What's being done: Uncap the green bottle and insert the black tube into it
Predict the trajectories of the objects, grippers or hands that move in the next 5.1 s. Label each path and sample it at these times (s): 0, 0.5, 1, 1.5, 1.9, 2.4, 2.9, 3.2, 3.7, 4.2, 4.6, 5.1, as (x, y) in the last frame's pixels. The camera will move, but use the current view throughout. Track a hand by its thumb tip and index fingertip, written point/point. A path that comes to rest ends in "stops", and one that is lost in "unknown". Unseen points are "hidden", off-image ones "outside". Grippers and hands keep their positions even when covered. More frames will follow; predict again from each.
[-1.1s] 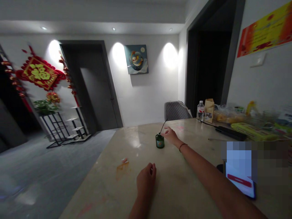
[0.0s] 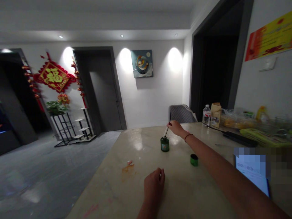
green glass bottle: (165, 145) (165, 145) (165, 145) (165, 145) (165, 145) (164, 145) (162, 166) (164, 166) (164, 167) (167, 168) (169, 156) (170, 152)
shiny green bottle cap: (194, 160) (194, 160) (194, 160) (178, 136) (165, 133) (164, 136) (164, 152) (166, 153) (165, 153) (168, 156) (169, 145) (170, 142)
thin curved black tube: (169, 124) (186, 153) (193, 160) (193, 160) (193, 160) (193, 160) (193, 160) (193, 160) (193, 160) (193, 160) (193, 160) (191, 162)
short white stick: (166, 132) (187, 162) (190, 171) (190, 171) (190, 171) (190, 171) (190, 171) (190, 171) (190, 171) (190, 171) (190, 171) (192, 166)
left hand: (162, 170)/(163, 178) (162, 170)/(163, 177) (162, 170)/(163, 177) (163, 170)/(163, 177) (163, 170)/(163, 178) (163, 170)/(163, 177) (167, 171)/(156, 157) (168, 172)/(160, 158) (169, 172)/(160, 158) (170, 174)/(162, 159) (166, 170)/(158, 160) (163, 171)/(158, 163)
right hand: (168, 125)/(167, 127) (183, 150)/(185, 150) (188, 156)/(188, 153) (178, 140)/(178, 137) (164, 134)/(165, 130) (162, 146)/(166, 135) unknown

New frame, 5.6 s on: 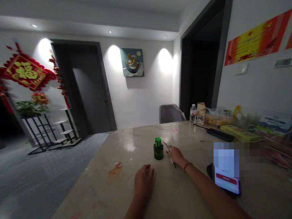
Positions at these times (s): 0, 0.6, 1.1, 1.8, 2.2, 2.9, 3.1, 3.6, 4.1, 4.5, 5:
green glass bottle: (158, 152) (158, 152) (158, 152) (158, 152) (159, 156) (162, 164) (162, 169) (153, 165) (149, 172) stops
shiny green bottle cap: (158, 142) (158, 142) (158, 142) (159, 142) (159, 145) (162, 152) (161, 155) (154, 149) (151, 153) (151, 157) (153, 158)
left hand: (152, 169)/(150, 167) (147, 150)/(152, 170) (151, 166)/(148, 179) (146, 169)/(147, 179) (145, 169)/(147, 178) (148, 168)/(149, 177) (147, 169)/(148, 176) (146, 166)/(150, 164) (144, 166)/(152, 167) (143, 166)/(151, 166) (145, 168)/(152, 170)
right hand: (168, 153)/(168, 150) (185, 141)/(189, 159) (164, 145)/(166, 146) (154, 146)/(157, 144) (155, 149)/(157, 146) (158, 157)/(159, 155) (157, 162)/(159, 159) (149, 157)/(149, 154) (145, 160)/(147, 158) (147, 149)/(151, 150) (147, 155)/(152, 156)

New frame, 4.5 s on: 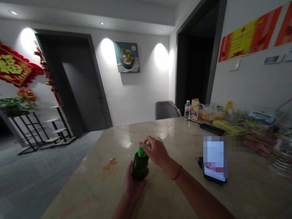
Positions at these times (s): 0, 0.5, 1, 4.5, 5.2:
green glass bottle: (140, 167) (141, 168) (141, 169) (145, 171) (145, 171)
shiny green bottle cap: (143, 151) (145, 152) (146, 153) (152, 156) (153, 155)
left hand: (136, 161)/(144, 160) (137, 162)/(145, 164) (137, 164)/(144, 165) (139, 164)/(146, 166) (140, 164)/(147, 165)
right hand: (139, 143)/(144, 145) (139, 149)/(145, 150) (145, 152)/(141, 154) (151, 152)/(150, 145) (152, 154)/(150, 146)

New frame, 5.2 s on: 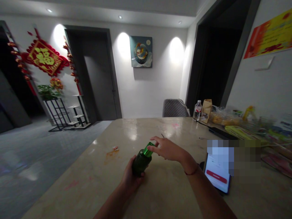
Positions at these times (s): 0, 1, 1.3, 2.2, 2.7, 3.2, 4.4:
green glass bottle: (141, 163) (141, 161) (141, 161) (142, 163) (142, 162) (144, 163) (156, 163)
shiny green bottle cap: (149, 150) (161, 140) (161, 142) (175, 155) stops
left hand: (138, 156)/(144, 159) (138, 156)/(144, 158) (138, 156)/(144, 158) (138, 157)/(145, 159) (138, 156)/(145, 160) (139, 156)/(146, 161) (154, 176)/(155, 160)
right hand: (148, 148)/(149, 141) (164, 146)/(162, 137) (163, 147)/(160, 139) (175, 158)/(177, 151) (172, 159)/(175, 154) (163, 160)/(166, 151) (156, 169)/(159, 155)

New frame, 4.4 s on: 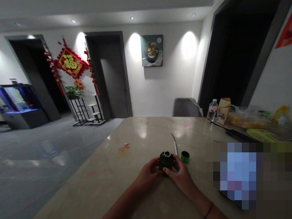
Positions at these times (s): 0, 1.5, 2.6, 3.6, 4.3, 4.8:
green glass bottle: (166, 162) (158, 152) stops
short white stick: (176, 148) (176, 148) (170, 148) (168, 155) (171, 151) (168, 150)
left hand: (164, 174)/(164, 159) (150, 165)/(153, 150) (154, 165)/(155, 152) (155, 163)/(156, 153) stops
right hand: (166, 168)/(169, 155) (160, 163)/(159, 149) (171, 159)/(170, 158) (172, 158)/(169, 156) (176, 147)/(178, 146) (171, 149)/(172, 147)

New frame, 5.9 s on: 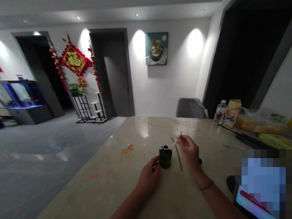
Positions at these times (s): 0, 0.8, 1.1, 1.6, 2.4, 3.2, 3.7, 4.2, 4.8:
thin curved black tube: (178, 153) (178, 153) (178, 153) (178, 153) (178, 153) (176, 151) (174, 148) (179, 142) (189, 130)
short white stick: (177, 141) (166, 143) (166, 146) hidden hidden hidden hidden hidden hidden
right hand: (178, 138)/(179, 138) (167, 145)/(167, 146) (167, 146)/(167, 146) (166, 145)/(164, 146) (166, 145)/(162, 142) (182, 153)/(179, 155) (178, 153)/(179, 153) (181, 137)/(176, 135) (189, 126)/(185, 126)

